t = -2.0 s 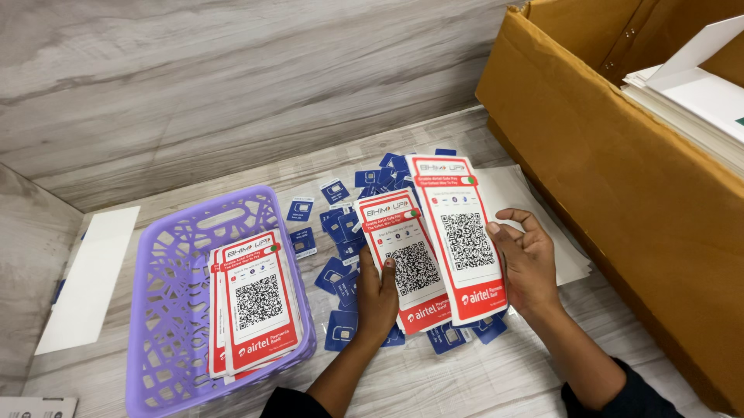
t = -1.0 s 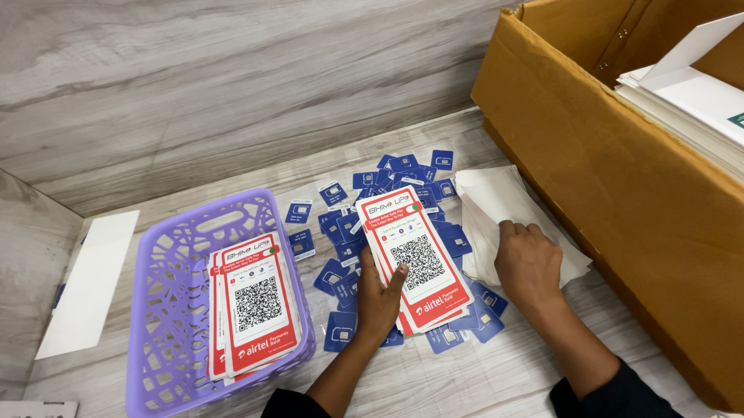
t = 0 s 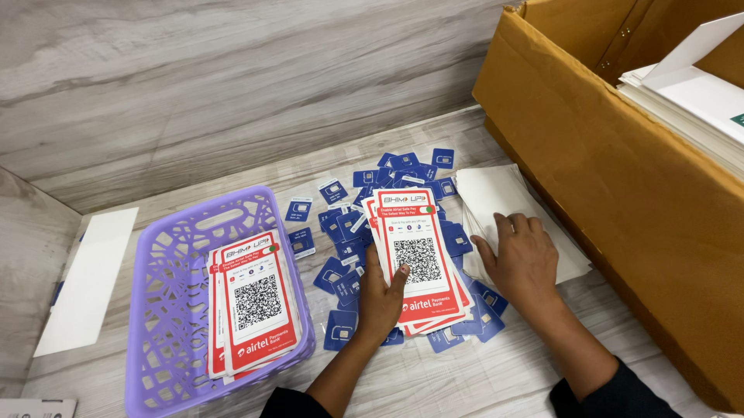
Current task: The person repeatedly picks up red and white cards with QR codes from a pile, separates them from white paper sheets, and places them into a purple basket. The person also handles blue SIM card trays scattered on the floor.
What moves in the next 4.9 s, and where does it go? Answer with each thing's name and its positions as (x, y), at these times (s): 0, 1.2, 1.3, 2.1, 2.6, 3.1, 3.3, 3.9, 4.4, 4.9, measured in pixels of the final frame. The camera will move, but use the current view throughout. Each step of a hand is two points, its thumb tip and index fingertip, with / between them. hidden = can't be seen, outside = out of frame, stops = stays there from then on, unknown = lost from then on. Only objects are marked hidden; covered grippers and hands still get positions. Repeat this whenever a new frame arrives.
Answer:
red and white QR card: (517, 218) (519, 219) (514, 215) (469, 212) (428, 256) (420, 258) (419, 259) (420, 258) hidden hidden
red and white QR card: hidden hidden hidden hidden (523, 223) (523, 221) (521, 221) (486, 207) (434, 247) (424, 258)
right hand: (475, 239)/(497, 221) (502, 227)/(504, 219) (495, 230)/(500, 220) (494, 221)/(493, 228) (454, 249)/(463, 251) (499, 243)/(511, 250) (516, 244)/(514, 246) (494, 221)/(510, 229) (464, 237)/(461, 239) (491, 238)/(509, 229)

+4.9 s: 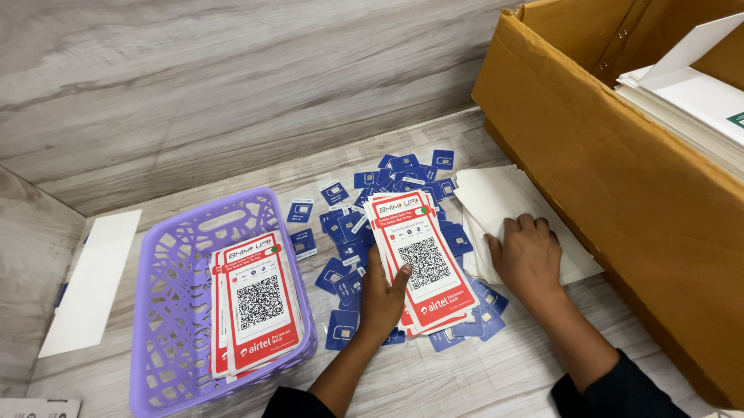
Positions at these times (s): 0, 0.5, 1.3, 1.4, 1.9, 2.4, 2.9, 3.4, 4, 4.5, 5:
stack of red and white QR cards: (420, 262) (418, 263) (414, 263) (412, 262) (430, 235) (418, 227) (358, 207) (248, 259) (254, 300) (265, 310) (265, 310)
red and white QR card: (523, 221) (519, 219) (479, 211) (460, 221) (434, 226) (420, 227) (356, 208) (243, 261) (252, 301) (267, 308) (267, 308)
left hand: (408, 264)/(392, 243) (406, 264)/(391, 245) (399, 255)/(394, 241) (400, 256)/(395, 245) (417, 260)/(403, 231) (413, 270)/(384, 236) (332, 269)/(298, 217) (215, 305)/(188, 267) (250, 323)/(234, 313) (346, 337)/(325, 287) (433, 293)/(427, 262)
right hand: (489, 237)/(507, 228) (515, 231)/(514, 232) (519, 207)/(507, 212) (497, 217)/(486, 218) (449, 252)/(450, 228) (444, 263)/(449, 240) (384, 268)/(398, 204) (265, 297)/(253, 269) (257, 302)/(267, 299) (369, 277)/(364, 259) (492, 246)/(497, 236)

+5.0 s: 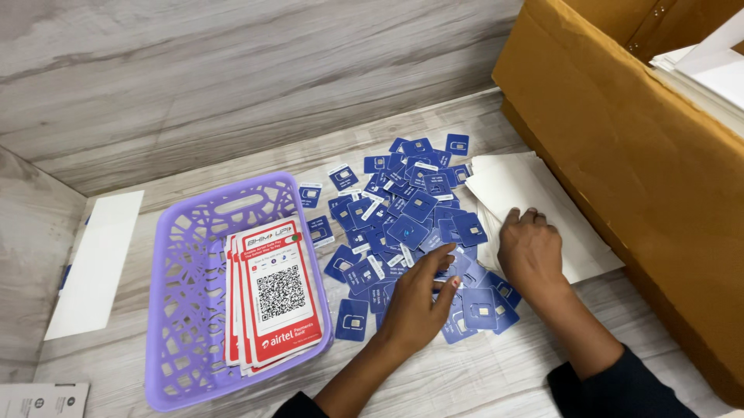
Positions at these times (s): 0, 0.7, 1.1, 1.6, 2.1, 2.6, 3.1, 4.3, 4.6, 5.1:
red and white QR card: (538, 215) (496, 177) (435, 242) (429, 249) (428, 247) hidden hidden hidden hidden hidden
red and white QR card: hidden hidden (552, 220) (549, 216) (516, 201) (441, 249) (432, 256) hidden hidden hidden
red and white QR card: hidden hidden hidden hidden hidden (547, 218) (544, 211) (438, 254) stops
left hand: (455, 279)/(449, 246) (420, 260)/(414, 235) (420, 263)/(408, 245) (415, 262)/(406, 243) (416, 261)/(404, 240) (423, 265)/(403, 239) stops
right hand: (514, 233)/(520, 222) (521, 197)/(532, 201) (476, 229)/(475, 231) (526, 227)/(530, 230) (518, 201)/(534, 211) (463, 238)/(467, 232) (513, 223)/(526, 230) (507, 229)/(546, 214) (510, 235)/(529, 227) (527, 226)/(532, 234)

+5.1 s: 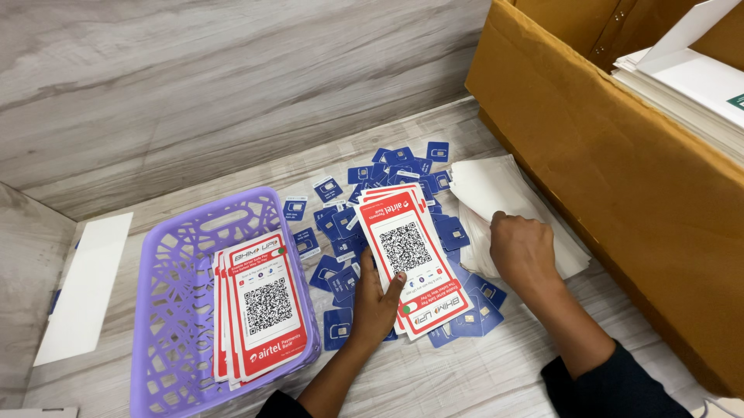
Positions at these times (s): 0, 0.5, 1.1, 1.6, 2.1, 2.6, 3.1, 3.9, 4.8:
red and white QR card: (511, 211) (473, 183) (414, 258) (412, 258) (411, 258) (394, 262) hidden hidden hidden
red and white QR card: hidden hidden (517, 217) (515, 213) (497, 201) (429, 234) (408, 252) stops
red and white QR card: hidden hidden hidden hidden hidden (524, 213) (524, 213) (521, 214) (507, 208)
right hand: (499, 227)/(504, 235) (502, 196)/(507, 199) (459, 231)/(467, 226) (492, 225)/(504, 233) (506, 213)/(508, 218) (454, 230)/(463, 245) (465, 227)/(486, 224) (507, 236)/(505, 226) (483, 239)/(499, 234)

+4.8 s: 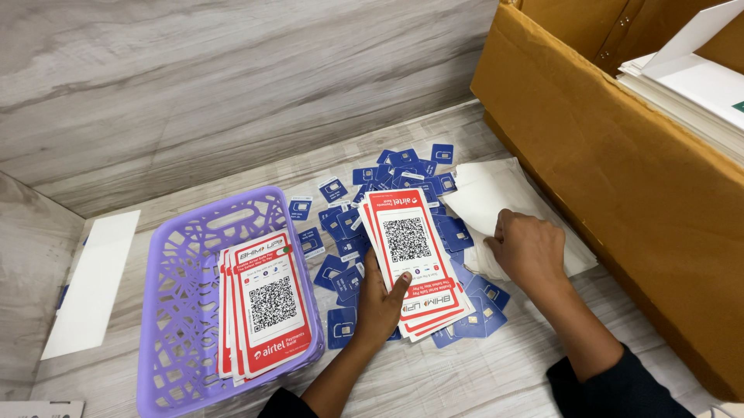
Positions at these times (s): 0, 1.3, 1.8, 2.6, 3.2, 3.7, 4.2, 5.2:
red and white QR card: (412, 254) (410, 253) (392, 256) hidden hidden hidden hidden hidden
red and white QR card: (511, 211) (508, 206) (441, 243) (414, 260) (411, 257) (403, 259) hidden hidden
red and white QR card: hidden hidden (527, 214) (520, 216) (522, 219) (453, 224) (421, 237) (247, 267)
stack of red and white QR cards: (413, 264) (411, 262) (408, 266) (414, 266) (410, 265) (409, 265) (417, 248) (251, 265)
left hand: (408, 274)/(386, 241) (406, 273)/(384, 240) (396, 263)/(386, 240) (405, 278)/(383, 242) (400, 276)/(379, 241) (398, 264)/(385, 241) (408, 268)/(387, 239) (234, 314)/(196, 272)
right hand: (488, 242)/(504, 237) (495, 216)/(515, 220) (465, 224)/(463, 235) (493, 233)/(511, 237) (508, 232)/(508, 232) (481, 211)/(484, 224) (438, 253)/(451, 226) (282, 297)/(274, 263)

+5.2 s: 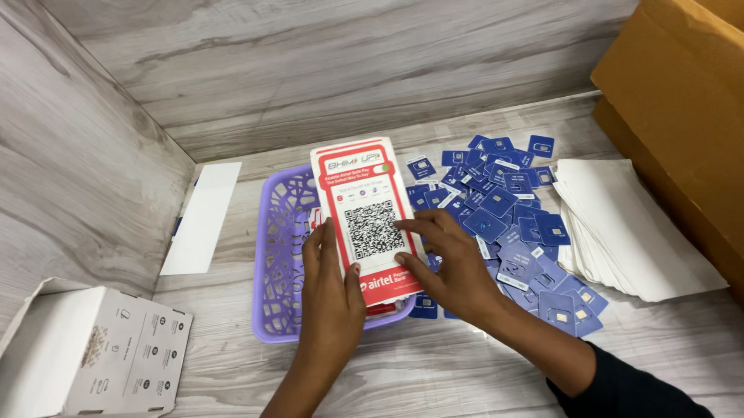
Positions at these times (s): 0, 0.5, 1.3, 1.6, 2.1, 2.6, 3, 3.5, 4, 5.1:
red and white QR card: (370, 221) (348, 256) (370, 261) stops
stack of red and white QR cards: (369, 221) (348, 257) (369, 263) stops
red and white QR card: (637, 229) (637, 229) (637, 229) (642, 233) (639, 221) (566, 217) (528, 254) (515, 263) (514, 262) (483, 263)
red and white QR card: hidden hidden hidden hidden hidden hidden (678, 231) (668, 227) (662, 217) (555, 260)
left hand: (354, 261)/(328, 216) (341, 271)/(331, 245) (544, 275)/(550, 257) (529, 265)/(531, 247) (530, 265)/(532, 248) (527, 253)/(524, 233) (528, 262)/(528, 250) (515, 261)/(505, 234) (513, 259)/(503, 235) (530, 270)/(506, 232)
right hand: (400, 255)/(396, 221) (368, 264)/(378, 251) (607, 243)/(640, 227) (626, 250)/(633, 233) (626, 236)/(646, 244) (632, 216)/(622, 222) (591, 235)/(584, 244) (626, 253)/(643, 249) (645, 235)/(663, 244) (576, 243)/(588, 237)

